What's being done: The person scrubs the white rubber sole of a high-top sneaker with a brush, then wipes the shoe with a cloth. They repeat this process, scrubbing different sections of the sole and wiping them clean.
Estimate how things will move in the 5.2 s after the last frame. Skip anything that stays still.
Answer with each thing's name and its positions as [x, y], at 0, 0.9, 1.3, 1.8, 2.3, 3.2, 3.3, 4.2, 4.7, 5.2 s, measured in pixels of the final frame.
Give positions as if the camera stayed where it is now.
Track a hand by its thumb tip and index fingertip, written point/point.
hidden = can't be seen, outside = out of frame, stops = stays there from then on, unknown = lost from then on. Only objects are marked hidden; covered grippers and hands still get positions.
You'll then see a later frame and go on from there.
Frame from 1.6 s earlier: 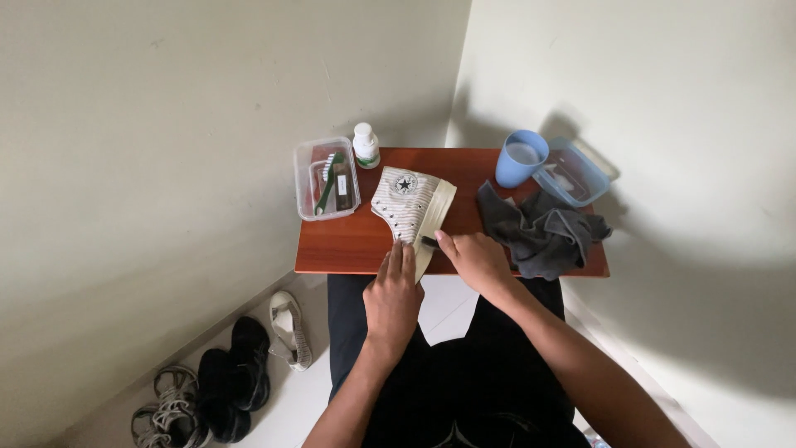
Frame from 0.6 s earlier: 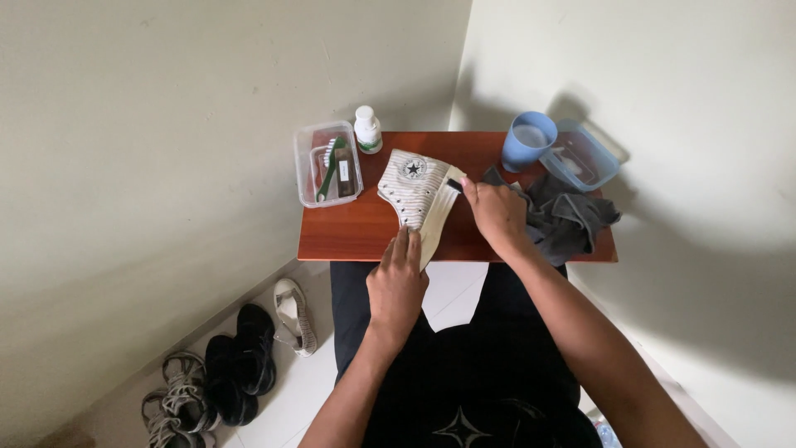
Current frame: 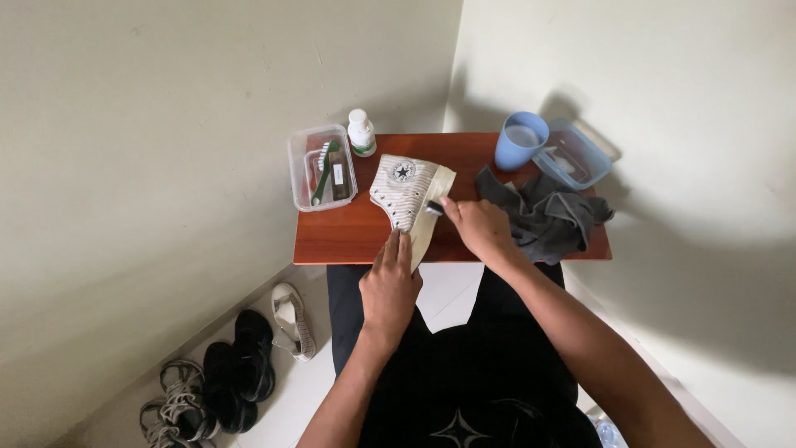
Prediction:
black toothbrush: [439, 209] [449, 185] [428, 222] [433, 219] [438, 195] [422, 227] [430, 215] [449, 183] [442, 186] [432, 209]
right hand: [444, 199]/[459, 233] [453, 179]/[470, 205] [432, 213]/[455, 246] [435, 210]/[456, 242] [440, 188]/[459, 221] [425, 217]/[448, 249] [437, 209]/[455, 239] [451, 180]/[465, 207] [447, 180]/[462, 208] [439, 200]/[455, 230]

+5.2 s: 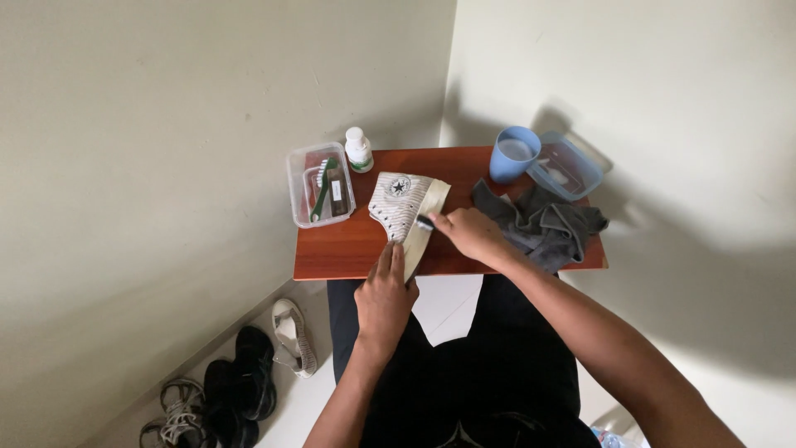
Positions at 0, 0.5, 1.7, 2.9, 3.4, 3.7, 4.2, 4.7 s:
black toothbrush: [428, 223] [438, 219] [422, 233] [427, 240] [429, 228] [434, 226] [418, 240] [412, 247]
right hand: [434, 214]/[451, 243] [443, 212]/[459, 241] [430, 226]/[442, 250] [431, 231]/[452, 256] [433, 222]/[448, 249] [439, 219]/[458, 249] [421, 232]/[444, 261] [412, 242]/[437, 266]

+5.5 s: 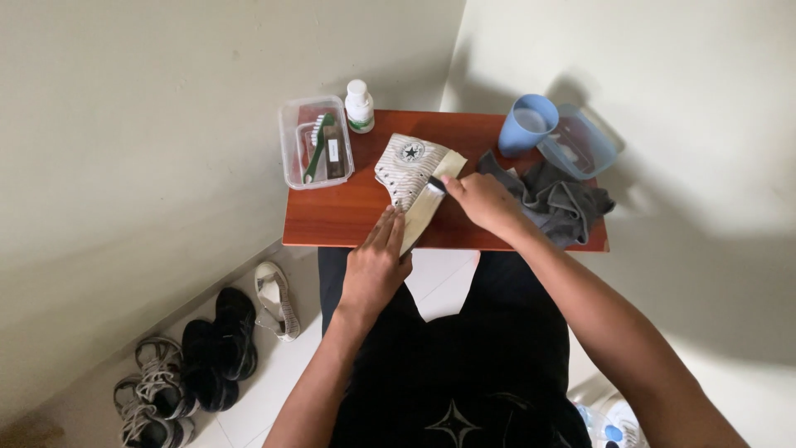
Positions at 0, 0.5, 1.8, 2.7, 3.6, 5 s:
black toothbrush: [439, 184] [428, 214] [447, 187] [449, 181] [427, 214] [434, 197]
right hand: [446, 178]/[460, 207] [437, 205]/[450, 237] [451, 182]/[466, 211] [451, 175]/[461, 207] [433, 206]/[450, 234] [441, 193]/[454, 220]

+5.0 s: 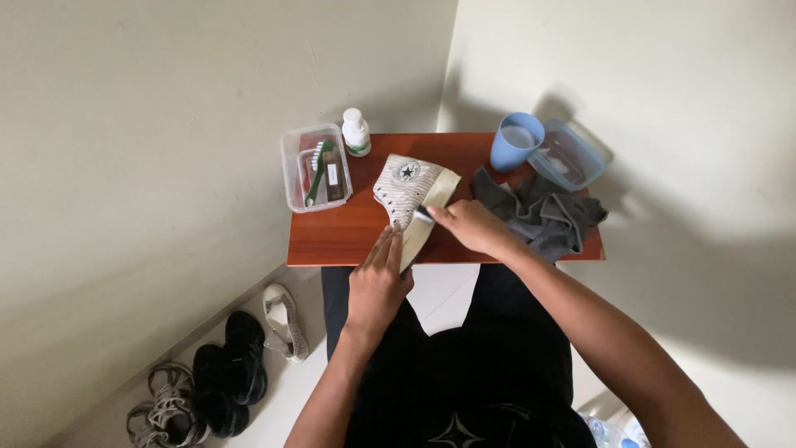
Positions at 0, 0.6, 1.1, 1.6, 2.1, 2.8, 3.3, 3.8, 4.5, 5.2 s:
striped white high-top sneaker: [410, 203] [409, 205] [409, 204] [410, 205] [409, 206] [420, 187] stops
black toothbrush: [425, 214] [449, 194] [420, 238] [422, 219] [449, 180] [585, 142] [556, 121] [557, 132] stops
dark grey cloth: [545, 214] [545, 214] [545, 214] [545, 214] [545, 214] [545, 214] [553, 219] [550, 229] [547, 210] [541, 185]
left hand: [403, 268]/[399, 234] [402, 268]/[393, 231] [404, 269]/[394, 231] [401, 269]/[396, 234] [410, 266]/[391, 231] [563, 185]/[564, 160] [555, 182]/[554, 161] [545, 202]/[559, 187] [563, 187]/[569, 183] [426, 201]/[414, 185]
right hand: [432, 210]/[447, 235] [458, 193]/[465, 228] [427, 231]/[443, 269] [424, 217]/[443, 243] [461, 185]/[465, 207] [592, 148]/[579, 141] [562, 121]/[563, 127] [576, 109]/[570, 89] [589, 219]/[586, 223] [495, 148]/[488, 151]

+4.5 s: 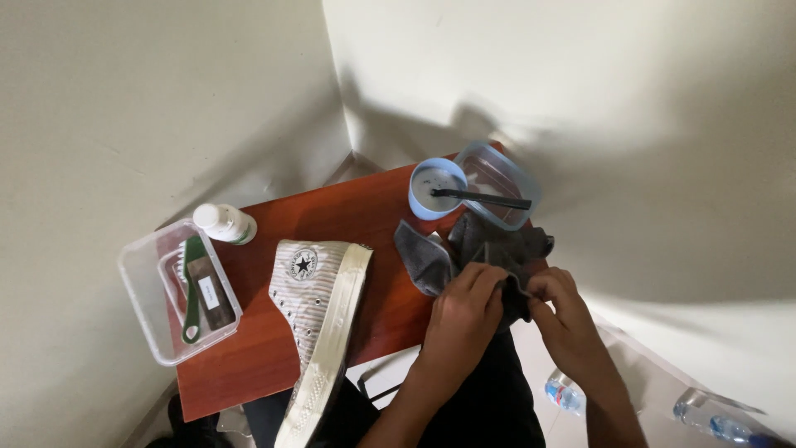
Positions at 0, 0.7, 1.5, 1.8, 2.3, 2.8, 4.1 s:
striped white high-top sneaker: [318, 319] [318, 319] [299, 311] [292, 323] [279, 317] [276, 319] [258, 335]
dark grey cloth: [485, 261] [473, 250] [453, 256] [442, 268] [438, 274] [430, 286] [435, 288]
left hand: [497, 288]/[504, 281] [321, 377]/[299, 354] [326, 409]/[279, 362] [323, 412]/[277, 360] [322, 409]/[270, 362] [319, 410]/[275, 368] [353, 435]/[368, 396]
right hand: [533, 302]/[531, 310] [401, 265]/[395, 252] [343, 284]/[333, 275] [329, 322]/[319, 310] [325, 352]/[321, 334] [305, 377]/[299, 367] [418, 329]/[411, 343]

